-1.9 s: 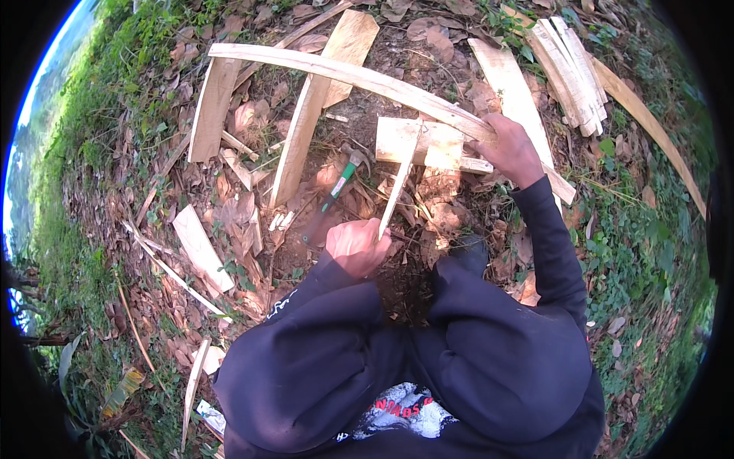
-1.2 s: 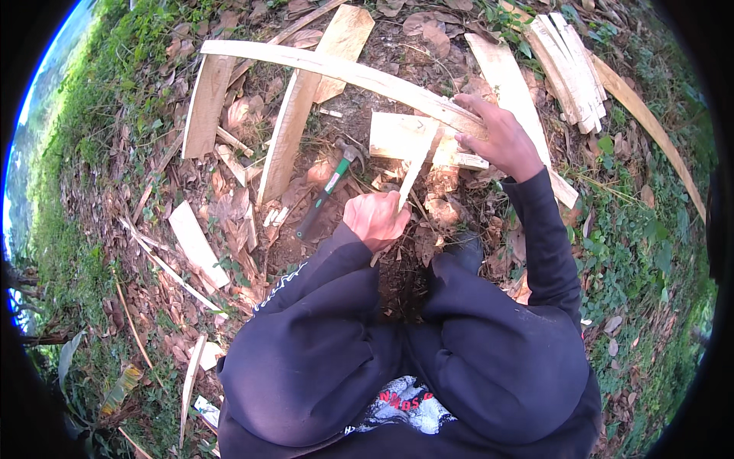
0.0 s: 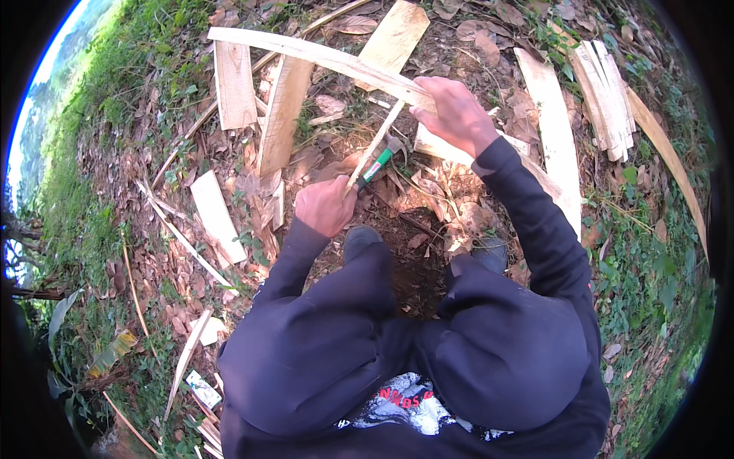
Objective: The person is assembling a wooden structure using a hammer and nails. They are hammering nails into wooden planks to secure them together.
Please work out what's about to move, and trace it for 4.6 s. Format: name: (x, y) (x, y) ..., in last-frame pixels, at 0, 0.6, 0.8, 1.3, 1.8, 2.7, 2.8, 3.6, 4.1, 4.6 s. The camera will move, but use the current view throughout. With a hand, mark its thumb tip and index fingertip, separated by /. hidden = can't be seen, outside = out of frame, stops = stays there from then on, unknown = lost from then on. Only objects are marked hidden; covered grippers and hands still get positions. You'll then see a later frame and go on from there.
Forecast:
long wooden rail with two attached planks: (367, 72) (350, 57) (342, 56) (345, 48) (326, 65) (332, 58) (334, 57) (358, 56) (341, 70) (337, 69)
short wide wooden plank: (375, 145) (350, 152) (350, 152) (350, 152) (350, 152) (350, 152) (350, 152) (357, 150) stops
claw hammer with green and black handle: (374, 169) (374, 169) (374, 169) (374, 169) (374, 169) (374, 175) (346, 186) (286, 245) stops
left hand: (357, 187)/(347, 187) (292, 163)/(277, 168) (264, 160)/(251, 170) (221, 109)/(213, 111) (374, 195)/(365, 184) (370, 190)/(362, 192) (342, 202)/(336, 205) (330, 163)/(313, 160) (337, 173)/(314, 160) (340, 180)/(316, 171)
right hand: (418, 111)/(422, 80) (436, 113)/(439, 92) (434, 113)/(444, 95) (429, 107)/(441, 96) (395, 103)/(408, 92) (393, 90)/(409, 75) (397, 93)/(409, 74) (413, 77)/(414, 65) (420, 105)/(417, 91) (418, 103)/(415, 90)

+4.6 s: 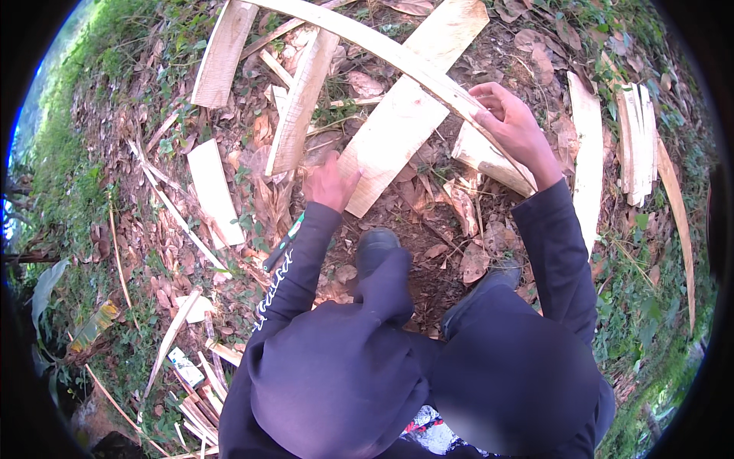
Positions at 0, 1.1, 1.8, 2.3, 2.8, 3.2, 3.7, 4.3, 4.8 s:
long wooden rail with two attached planks: (390, 50) (403, 63) (402, 63) (400, 65) (399, 63) (396, 62) (422, 81) (422, 81) (407, 66)
short wide wooden plank: (390, 142) (412, 157) (411, 155) (408, 156) (412, 153) (410, 149) (405, 152) (398, 152) (408, 148)
left hand: (362, 172)/(335, 157) (389, 201)/(370, 208) (384, 200)/(366, 206) (384, 199)/(369, 203) (385, 198)/(383, 180) (382, 194)/(379, 178) (386, 191)/(375, 176) (376, 195)/(372, 178) (377, 193)/(374, 179)
right hand: (475, 112)/(473, 95) (464, 112)/(464, 96) (465, 114)/(464, 98) (459, 113)/(460, 97) (456, 108)/(459, 95) (459, 108)/(460, 96) (561, 82)/(545, 85) (501, 112)/(506, 91) (452, 111)/(452, 95)

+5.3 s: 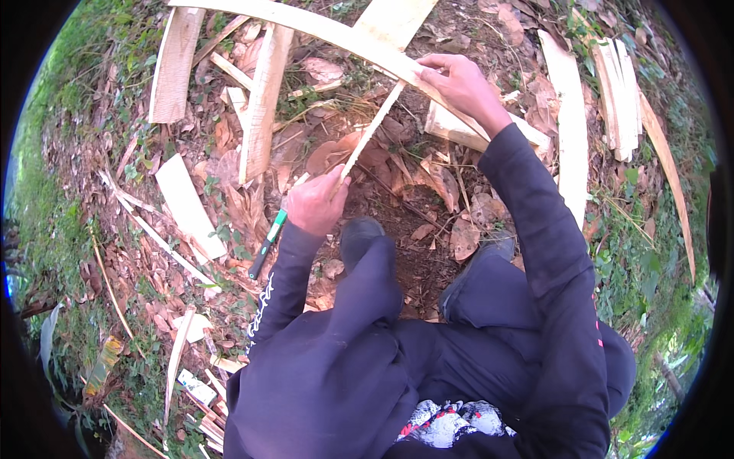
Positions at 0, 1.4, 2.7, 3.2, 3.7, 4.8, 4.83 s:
long wooden rail with two attached planks: (356, 40) (307, 24) (329, 26) (347, 33) (362, 39) (394, 55) (394, 55)
short wide wooden plank: (373, 129) (361, 152) (361, 152) (378, 129) (393, 140) stops
left hand: (345, 181)/(341, 167) (220, 148)/(209, 146) (258, 147)/(242, 139) (352, 182)/(346, 171) (364, 190)/(357, 179) (368, 187)/(348, 175) (364, 186)/(345, 174)
right hand: (418, 73)/(419, 65) (422, 73)/(424, 69) (427, 77)/(427, 71) (463, 114)/(461, 116) (460, 108)/(455, 105) (546, 18)/(525, 41) (560, 17)/(538, 39)

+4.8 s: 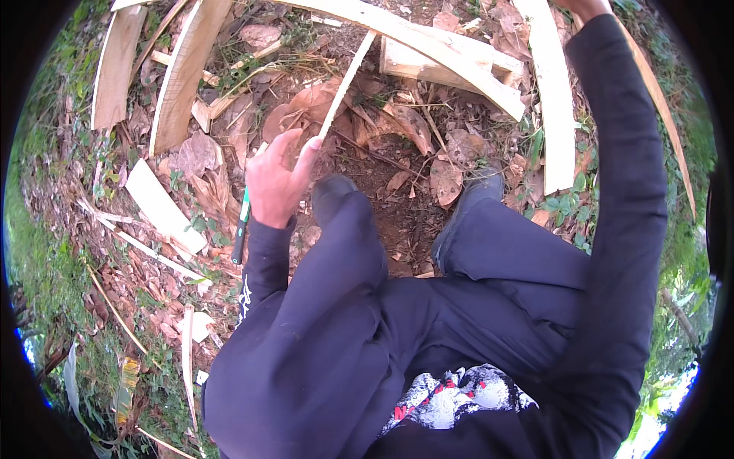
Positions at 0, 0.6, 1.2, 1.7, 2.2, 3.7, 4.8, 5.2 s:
short wide wooden plank: (346, 85) (341, 97) (341, 91) (341, 92) (332, 110) stops
left hand: (318, 142)/(298, 135) (328, 156)/(312, 145) (323, 154)/(315, 141) (320, 155)/(312, 144) (288, 157)/(290, 142) (370, 18)/(374, 8) stops
right hand: outside (383, 20)/(384, 14) (384, 23)/(383, 17) (387, 25)/(385, 20) (383, 27)/(385, 23) (380, 27)/(378, 27) (382, 20)/(380, 16) (379, 21)/(380, 17)

